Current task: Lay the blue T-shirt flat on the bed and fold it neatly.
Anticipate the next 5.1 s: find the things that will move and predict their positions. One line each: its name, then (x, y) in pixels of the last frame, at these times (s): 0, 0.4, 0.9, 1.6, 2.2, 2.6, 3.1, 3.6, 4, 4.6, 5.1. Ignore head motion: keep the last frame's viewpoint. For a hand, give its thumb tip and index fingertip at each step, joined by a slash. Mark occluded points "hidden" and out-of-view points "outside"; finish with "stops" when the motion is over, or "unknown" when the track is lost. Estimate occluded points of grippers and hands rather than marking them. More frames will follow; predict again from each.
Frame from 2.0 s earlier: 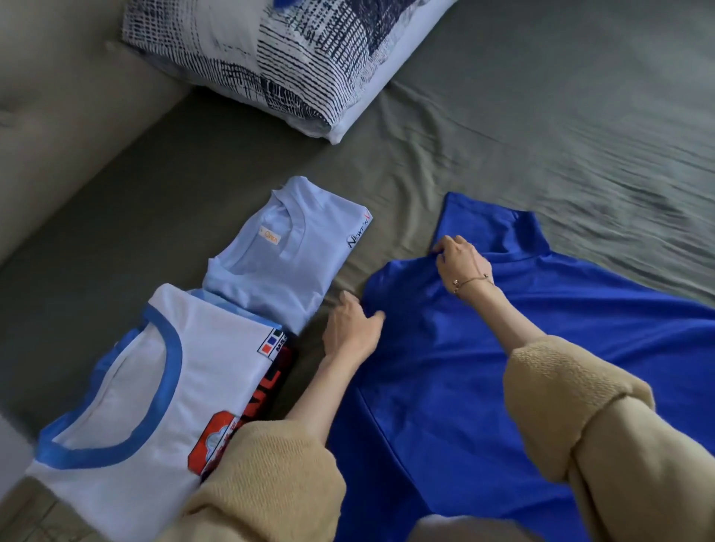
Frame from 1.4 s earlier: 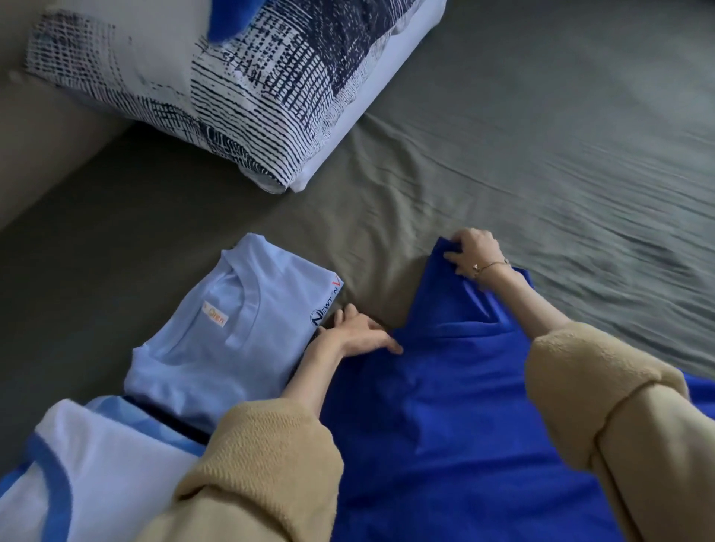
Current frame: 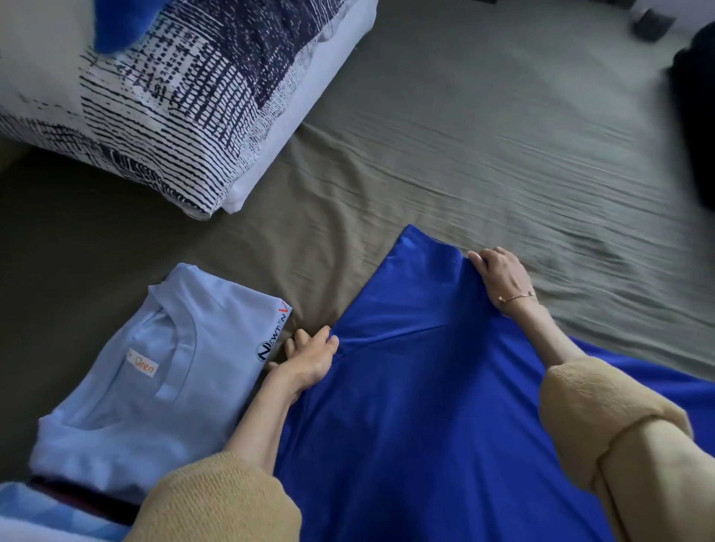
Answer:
royal blue T-shirt: (458, 436) (458, 443) (495, 482) (495, 482) (495, 482) (495, 482) (495, 482) (495, 482) (500, 499) (503, 445) (502, 435)
left hand: (331, 334)/(326, 324) (329, 332)/(327, 331) (476, 400)/(460, 348) (613, 520)/(600, 463) outside outside outside outside outside outside (508, 535)/(481, 513)
right hand: (472, 253)/(479, 270) (492, 263)/(496, 261) (601, 406)/(624, 373) outside outside outside outside outside outside outside outside

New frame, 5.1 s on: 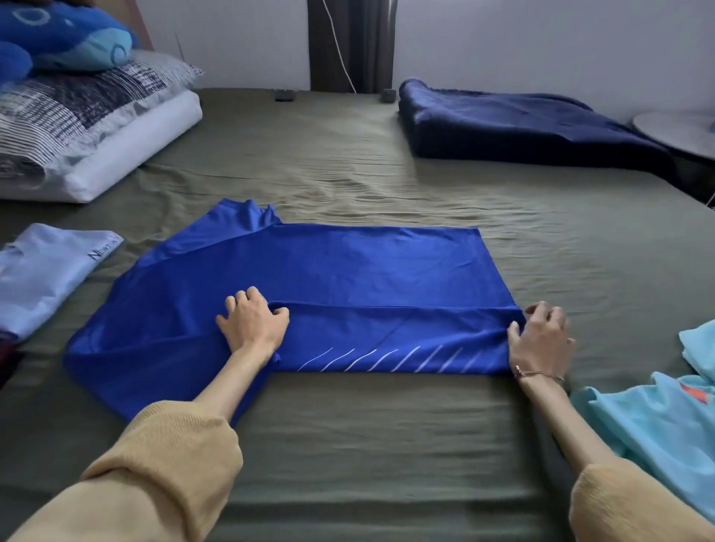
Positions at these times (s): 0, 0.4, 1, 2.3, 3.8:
royal blue T-shirt: (313, 302) (317, 305) (308, 306) (292, 293) (307, 301)
left hand: (274, 306)/(259, 304) (205, 317)/(208, 322) (84, 384)/(117, 353) (73, 348)/(87, 356) (182, 361)/(227, 308)
right hand: (517, 326)/(530, 319) (379, 343)/(367, 339) (221, 377)/(208, 370) (189, 298)/(199, 302) (456, 364)/(421, 315)

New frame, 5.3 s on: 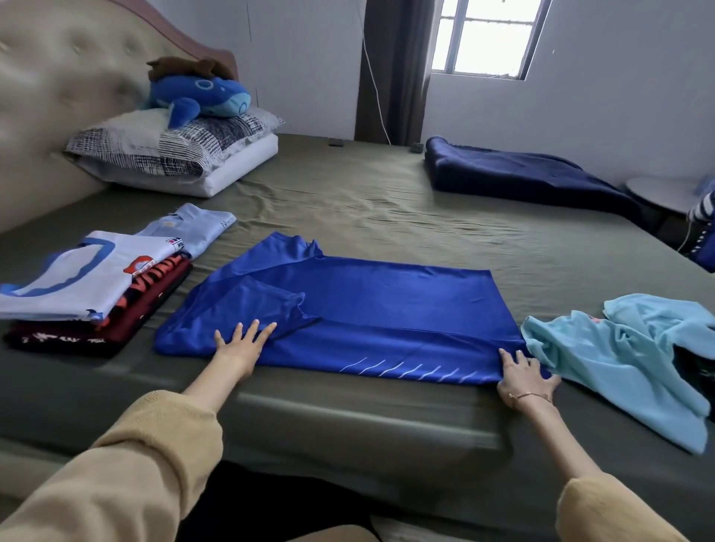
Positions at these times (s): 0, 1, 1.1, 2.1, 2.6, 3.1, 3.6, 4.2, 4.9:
royal blue T-shirt: (346, 316) (352, 313) (352, 313) (354, 322) (351, 324) (351, 324) (352, 331) (331, 327) (326, 317)
light blue T-shirt: (626, 358) (654, 365) (633, 364) stops
left hand: (235, 359)/(270, 319) (453, 328)/(456, 310) (447, 325)/(450, 307) (347, 268)/(354, 253) (319, 285)/(327, 280) (317, 308)/(320, 304) (298, 287)/(301, 271) (222, 293)/(237, 291) (223, 297)/(216, 301)
right hand: (509, 375)/(506, 346) (584, 356)/(572, 328) (555, 350)/(546, 320) (460, 277)/(448, 270) (492, 334)/(480, 315) (504, 329)/(490, 324) (409, 310)/(398, 309) (292, 272)/(304, 277) (211, 317)/(214, 297)

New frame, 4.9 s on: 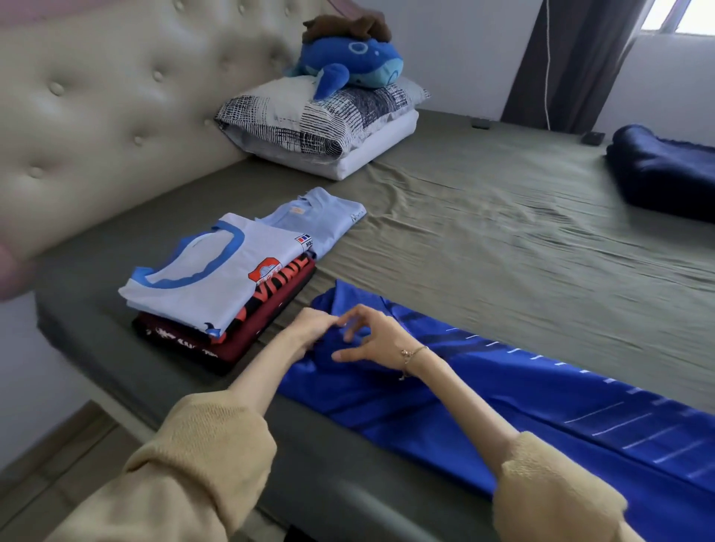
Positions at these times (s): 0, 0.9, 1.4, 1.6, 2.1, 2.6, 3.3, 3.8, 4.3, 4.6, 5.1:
royal blue T-shirt: (492, 408) (492, 414) (493, 415) (497, 416) (509, 428) (525, 435) (525, 435) (511, 427) (441, 401) (427, 390) (408, 371)
left hand: (345, 322)/(338, 327) (327, 324)/(315, 307) (361, 328)/(350, 346) (337, 321)/(334, 333) (402, 346)/(397, 314) (434, 351)/(435, 313) (607, 435)/(609, 395) (635, 454)/(634, 412) (406, 352)/(387, 325) (370, 347)/(373, 313) (318, 300)/(337, 307)
right hand: (333, 358)/(339, 328) (389, 376)/(391, 368) (396, 376)/(395, 350) (411, 353)/(414, 334) (437, 351)/(446, 347) (476, 366)/(488, 335) outside outside (521, 362)/(522, 352) (456, 346)/(456, 342) (337, 311)/(346, 313)

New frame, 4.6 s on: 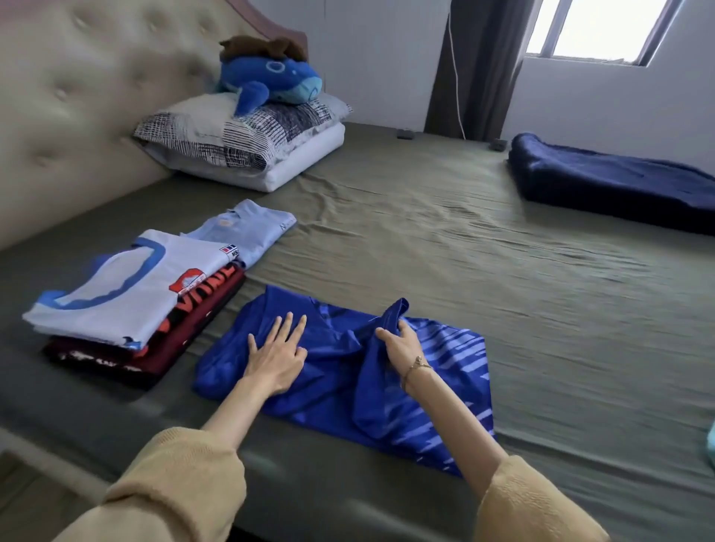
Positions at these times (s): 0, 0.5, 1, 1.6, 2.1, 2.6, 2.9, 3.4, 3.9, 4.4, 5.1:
royal blue T-shirt: (352, 374) (337, 360) (323, 369) (318, 365) (442, 395) (446, 402) (427, 396) (420, 395) (404, 356) (320, 220) (252, 191)
left hand: (299, 343)/(301, 311) (245, 305)/(265, 309) (262, 317)/(264, 284) (365, 358)/(363, 325) (499, 401)/(488, 363) (456, 361)/(475, 381) (392, 341)/(407, 366) (391, 351)/(363, 348) (378, 312)/(379, 318) (286, 184)/(293, 187) (214, 165)/(224, 163)
right hand: (375, 331)/(375, 328) (265, 313)/(276, 315) (346, 325)/(351, 313) (414, 353)/(422, 364) (559, 381)/(562, 390) (495, 343)/(500, 343) (400, 352)/(410, 353) (461, 368)/(484, 376) (420, 300)/(428, 305) (330, 173)/(334, 171) (268, 182)/(259, 171)

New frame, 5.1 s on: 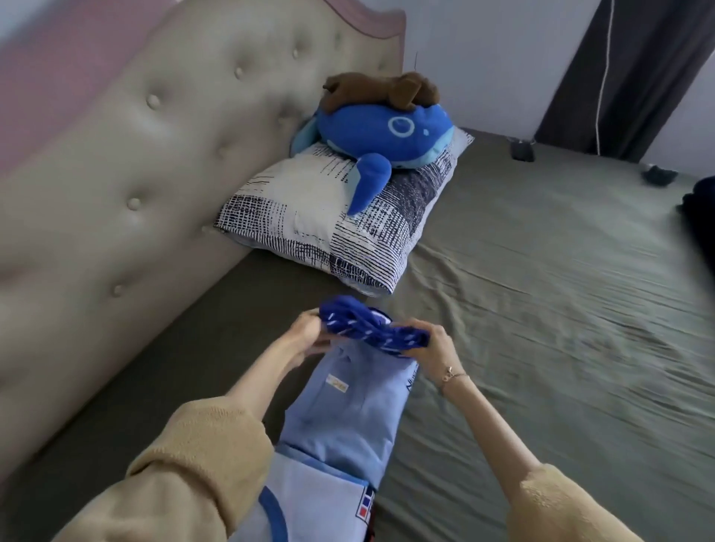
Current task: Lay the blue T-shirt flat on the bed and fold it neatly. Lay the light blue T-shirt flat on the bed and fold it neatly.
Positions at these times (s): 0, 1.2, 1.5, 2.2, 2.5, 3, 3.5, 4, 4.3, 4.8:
royal blue T-shirt: (369, 329) (356, 384) stops
left hand: (328, 318)/(344, 317) (413, 468)/(416, 442) outside outside outside outside outside outside outside outside
right hand: (405, 354)/(392, 333) (459, 512)/(436, 495) outside outside outside unknown

